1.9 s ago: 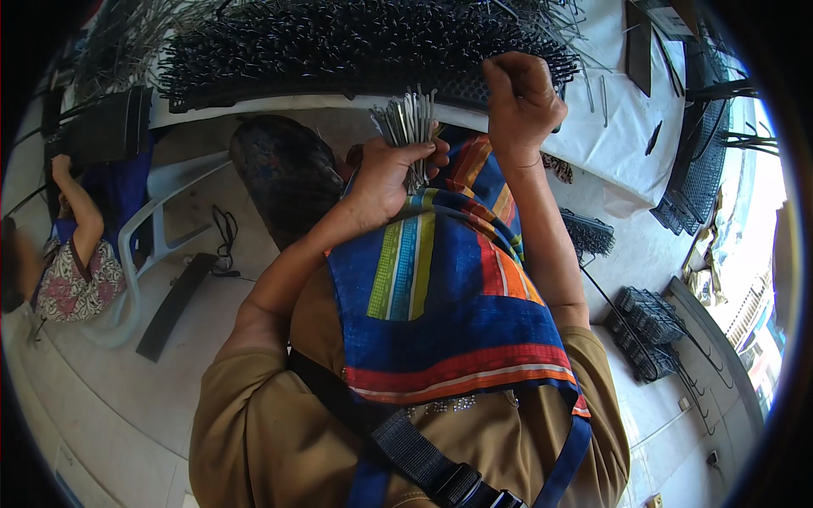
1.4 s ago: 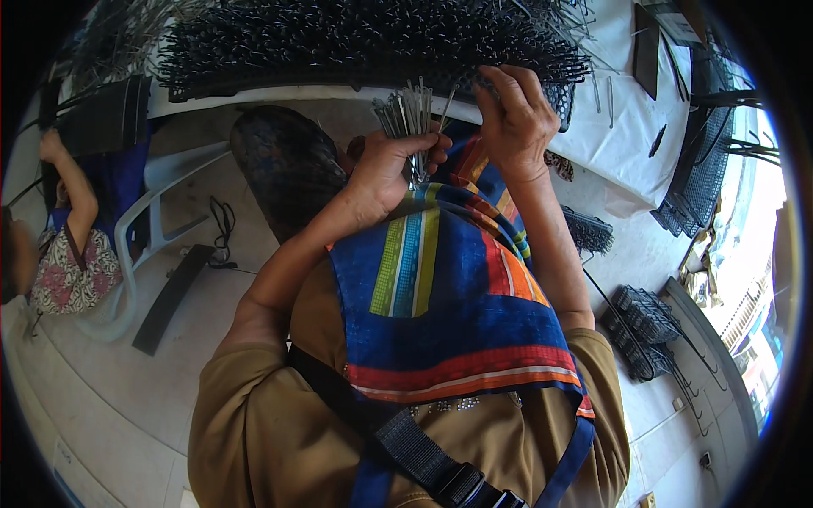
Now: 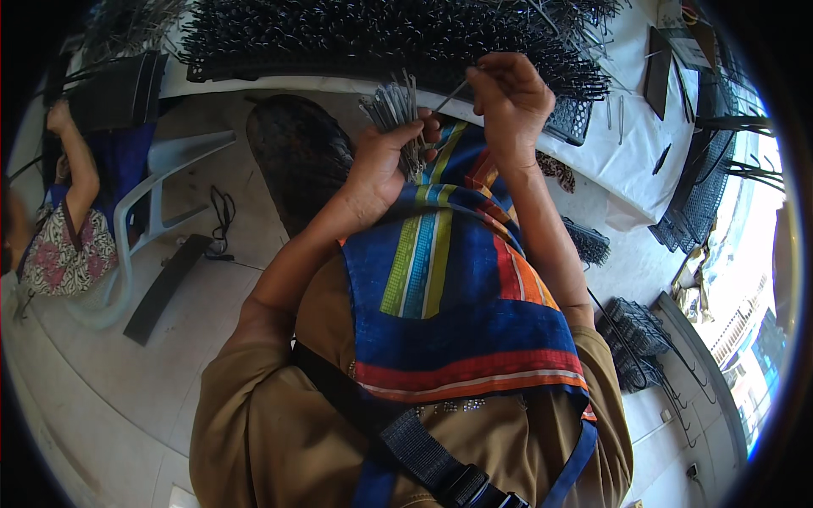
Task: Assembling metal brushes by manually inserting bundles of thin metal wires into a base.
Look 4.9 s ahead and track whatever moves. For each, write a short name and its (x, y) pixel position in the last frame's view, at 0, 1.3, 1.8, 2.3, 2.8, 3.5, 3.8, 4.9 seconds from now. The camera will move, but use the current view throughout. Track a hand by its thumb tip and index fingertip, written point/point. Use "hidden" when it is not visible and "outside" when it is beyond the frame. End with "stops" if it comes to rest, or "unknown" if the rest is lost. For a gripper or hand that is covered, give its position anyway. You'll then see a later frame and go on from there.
bundle of thin metal wires: (399, 118) (404, 123) (407, 125) (411, 125) (413, 127) (420, 127) (420, 129) (416, 156)
left hand: (422, 124)/(426, 112) (420, 129)/(427, 126) (424, 132)/(430, 125) (433, 133)/(437, 123) (433, 133)/(437, 125) (437, 137)/(444, 124) (436, 135)/(443, 123) (433, 172)/(436, 162)
right hand: (470, 74)/(476, 66) (459, 60)/(459, 55) (460, 79)/(462, 64) (494, 66)/(502, 64) (467, 65)/(468, 59) (509, 68)/(519, 65) (479, 67)/(482, 64) (472, 60)/(474, 44)

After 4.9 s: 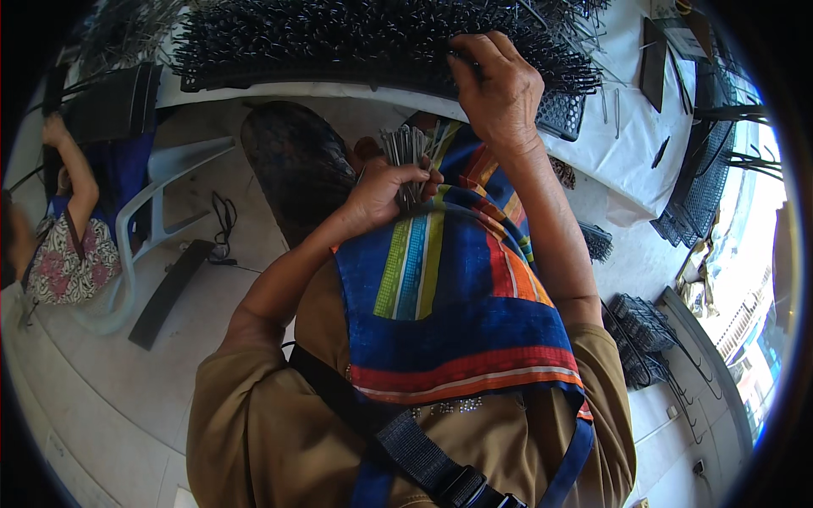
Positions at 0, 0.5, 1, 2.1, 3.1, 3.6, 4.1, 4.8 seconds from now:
bundle of thin metal wires: (406, 157) (405, 151) (406, 144) (415, 146) (425, 137) stops
left hand: (424, 173)/(427, 163) (426, 160)/(430, 149) (428, 150)/(431, 140) (436, 154)/(439, 141) (444, 146)/(453, 137) (440, 139)/(446, 128) (440, 139)/(447, 137) (443, 141)/(450, 130)
right hand: (455, 59)/(456, 43) (453, 123)/(455, 116) (488, 70)/(494, 67) (480, 108)/(481, 106) (460, 104)/(460, 90) (500, 75)/(507, 73) (476, 114)/(480, 109) (465, 74)/(463, 57)

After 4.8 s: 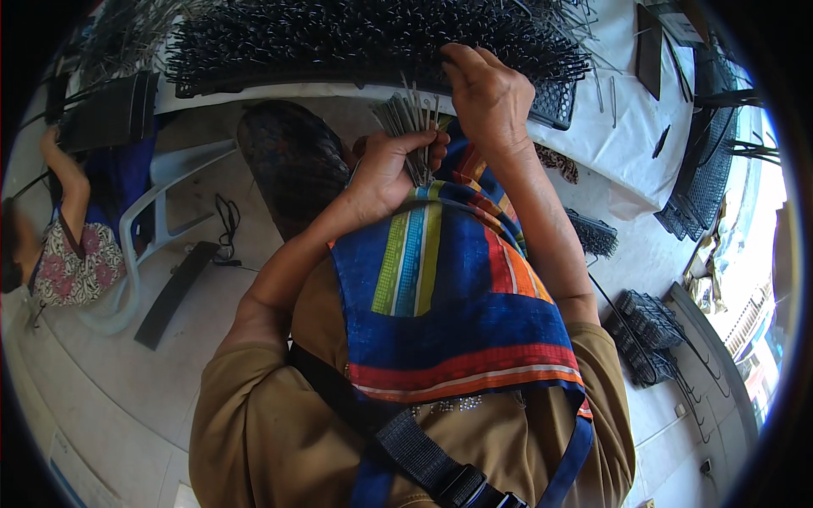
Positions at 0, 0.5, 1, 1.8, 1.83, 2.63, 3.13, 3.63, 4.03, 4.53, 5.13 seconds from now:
bundle of thin metal wires: (410, 128) (412, 132) (410, 131) (424, 132) (423, 132) (426, 136) (428, 141) (430, 142) (417, 146) stops
left hand: (430, 134)/(438, 123) (431, 137)/(437, 128) (431, 135)/(438, 122) (446, 138)/(450, 126) (447, 138)/(450, 126) (447, 144)/(453, 136) (452, 146)/(454, 137) (454, 145)/(459, 135) (440, 151)/(446, 145) (443, 155)/(450, 150) (444, 156)/(452, 151)
right hand: (448, 65)/(445, 49) (449, 79)/(429, 44) (441, 106)/(447, 87) (482, 66)/(484, 58) (480, 66)/(480, 58) (531, 70)/(538, 68) (500, 63)/(494, 52) (468, 118)/(467, 107) (497, 67)/(503, 63) (471, 61)/(476, 58) (456, 69)/(450, 57)

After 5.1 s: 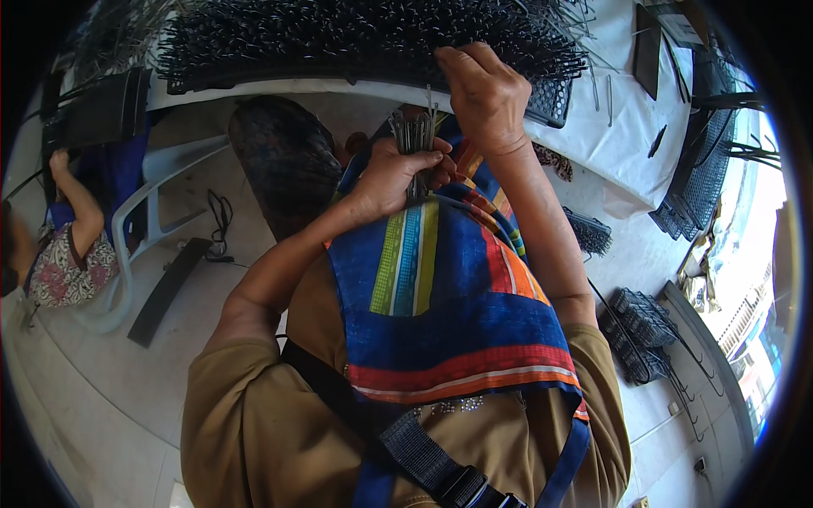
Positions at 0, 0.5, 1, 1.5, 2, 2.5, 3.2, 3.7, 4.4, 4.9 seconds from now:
bundle of thin metal wires: (414, 146) (426, 148) (426, 145) (435, 153) (416, 142) (420, 131) (416, 130) (417, 132) (346, 133) (447, 142)
black mesh brush base with wires: (371, 42) (371, 42) (371, 42) (371, 42) (371, 42) (371, 42) (371, 42) (371, 42) (387, 46) (371, 42)
left hand: (437, 154)/(445, 149) (449, 166)/(456, 161) (447, 165)/(456, 159) (447, 177)/(456, 171) (436, 155)/(441, 149) (443, 138)/(448, 131) (438, 140)/(442, 128) (438, 142)/(442, 133) (365, 129)/(369, 122) (465, 152)/(468, 143)
right hand: (451, 66)/(444, 54) (451, 98)/(452, 89) (516, 58)/(521, 60) (452, 110)/(445, 96) (464, 61)/(466, 58) (456, 110)/(459, 102) (505, 68)/(513, 66) (475, 71)/(478, 65) (544, 114)/(549, 119) (518, 121)/(545, 107)

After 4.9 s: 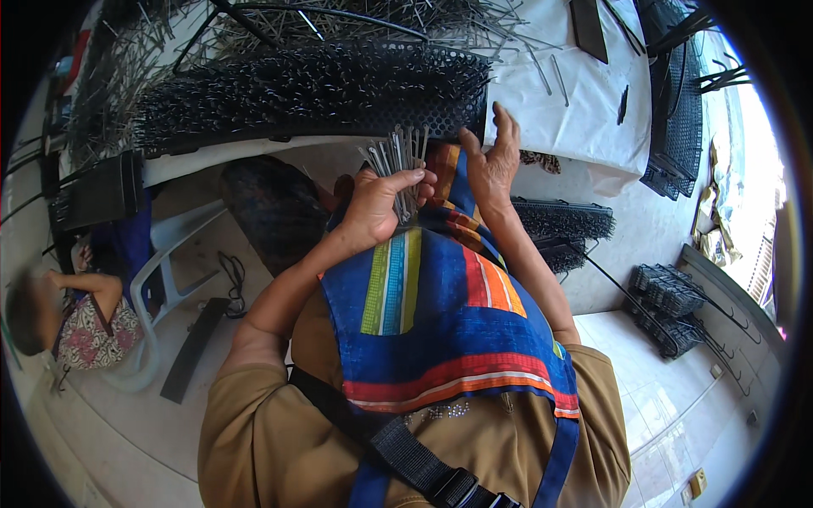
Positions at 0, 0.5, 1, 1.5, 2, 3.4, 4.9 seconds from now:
left hand: (418, 174)/(421, 164) (434, 177)/(438, 167) (423, 185)/(428, 175) (421, 170)/(426, 162) (427, 172)/(437, 164) stops
right hand: (464, 130)/(488, 108) (444, 145)/(446, 136) (474, 98)/(480, 94) (438, 97)/(433, 87) (441, 139)/(444, 127) (489, 101)/(497, 103) (484, 94)/(495, 99)

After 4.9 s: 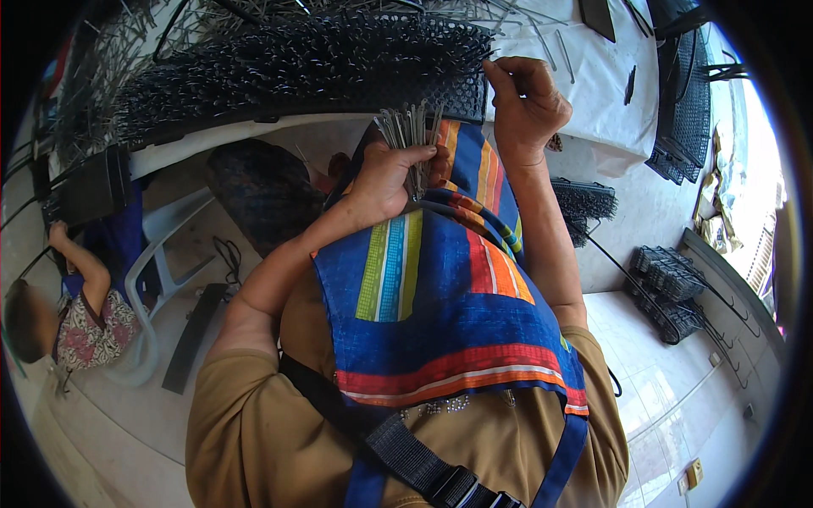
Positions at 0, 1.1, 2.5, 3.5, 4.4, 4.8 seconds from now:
right hand: (489, 68)/(500, 74) (457, 69)/(467, 69) (514, 76)/(518, 80) (469, 115)/(472, 111) (492, 76)/(495, 74) (490, 88)/(493, 80)

